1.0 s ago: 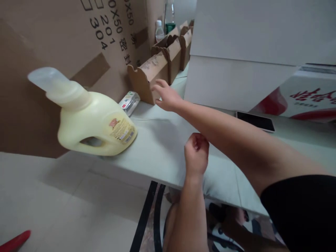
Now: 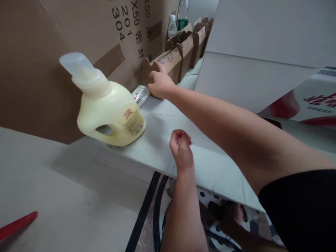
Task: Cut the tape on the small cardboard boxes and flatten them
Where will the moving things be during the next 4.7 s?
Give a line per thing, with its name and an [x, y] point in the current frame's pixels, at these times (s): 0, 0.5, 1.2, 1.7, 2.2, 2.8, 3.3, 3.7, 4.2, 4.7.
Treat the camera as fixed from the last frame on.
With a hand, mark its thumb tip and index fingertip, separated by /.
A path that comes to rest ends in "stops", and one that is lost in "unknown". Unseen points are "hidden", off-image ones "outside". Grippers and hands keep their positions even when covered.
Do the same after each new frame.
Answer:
small brown cardboard box: [164, 71] [165, 70] [266, 207] [281, 191] [301, 184] [310, 210] [280, 165] [299, 179] [312, 197] [311, 196]
white utility knife: hidden hidden hidden hidden hidden [321, 176] [321, 176] [321, 176] [321, 176] [292, 172]
left hand: [187, 136]/[185, 136] [181, 136]/[178, 136] [218, 142]/[230, 138] [215, 141]/[223, 157] [275, 156]/[264, 151] [279, 185]/[265, 166] [244, 172]/[230, 162] [267, 202]/[259, 209] outside/[335, 225] [332, 242]/[329, 219]
right hand: [151, 87]/[148, 82] [164, 85]/[160, 81] outside outside outside outside outside/[320, 194] outside outside [290, 189]/[285, 183]

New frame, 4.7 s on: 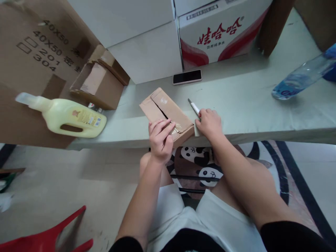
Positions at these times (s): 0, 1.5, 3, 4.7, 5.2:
small brown cardboard box: [168, 117] [167, 118] [167, 116] [172, 122] [179, 127]
white utility knife: [195, 109] [199, 134] [202, 132] [207, 110] [207, 110]
left hand: [169, 135]/[176, 124] [181, 137]/[166, 119] [173, 136]/[164, 122] [143, 131]/[148, 128] [154, 145]/[150, 139]
right hand: [197, 120]/[197, 118] [190, 133]/[184, 132] [193, 132]/[188, 136] [190, 138]/[190, 120] [210, 117]/[212, 129]

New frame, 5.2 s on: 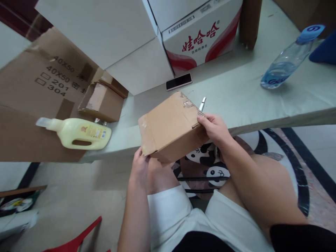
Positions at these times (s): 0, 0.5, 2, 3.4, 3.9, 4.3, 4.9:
small brown cardboard box: [172, 129] [170, 147] hidden hidden hidden hidden hidden
small brown cardboard box: [102, 102] [102, 102] [102, 102] [128, 118] [154, 134] [163, 129] [171, 125]
left hand: [152, 148]/[149, 144] [135, 146]/[143, 142] [143, 149]/[152, 145] [140, 154]/[144, 153] [117, 149]/[119, 143] unknown

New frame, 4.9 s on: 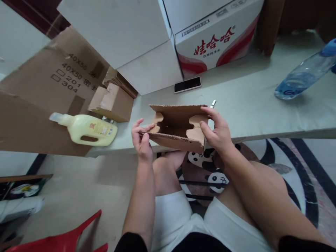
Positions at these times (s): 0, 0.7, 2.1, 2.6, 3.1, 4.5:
small brown cardboard box: [177, 129] [172, 122] [177, 124] [177, 125] [173, 123] [163, 121]
white utility knife: [213, 106] [213, 106] [213, 106] [210, 112] [213, 133] [207, 114]
left hand: [148, 133]/[146, 132] [143, 129]/[146, 124] [183, 136]/[187, 127] [183, 136]/[182, 127] [183, 136]/[171, 120] [142, 137]/[146, 132]
right hand: [202, 123]/[202, 109] [204, 118]/[199, 115] [203, 121]/[204, 118] [211, 116]/[205, 112] [201, 127]/[195, 133] [203, 130]/[204, 121]

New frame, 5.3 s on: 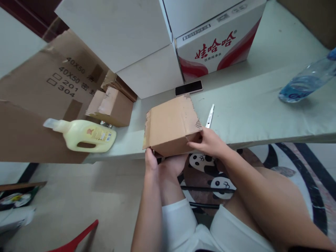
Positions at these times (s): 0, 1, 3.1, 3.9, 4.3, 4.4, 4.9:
small brown cardboard box: [172, 127] [163, 143] hidden hidden hidden hidden hidden
small brown cardboard box: [111, 107] [111, 107] [111, 107] [119, 108] [168, 129] [173, 128] [182, 129]
left hand: [148, 142]/[156, 139] [138, 143]/[150, 140] [135, 119]/[140, 118] [112, 138]/[113, 139] [109, 132]/[116, 126] [115, 128]/[127, 123] [149, 117]/[148, 112]
right hand: [189, 143]/[188, 133] [200, 127]/[197, 129] unknown

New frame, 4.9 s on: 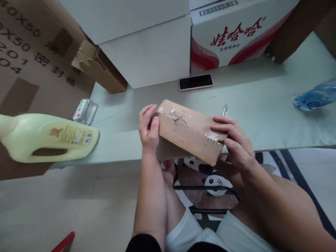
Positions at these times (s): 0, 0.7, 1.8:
small brown cardboard box: [190, 131] [181, 102] [185, 135]
left hand: [158, 117]/[157, 109] [152, 115]/[161, 116] [163, 119]/[160, 110]
right hand: [222, 136]/[210, 131] [212, 149]/[208, 118] [219, 135]/[218, 126]

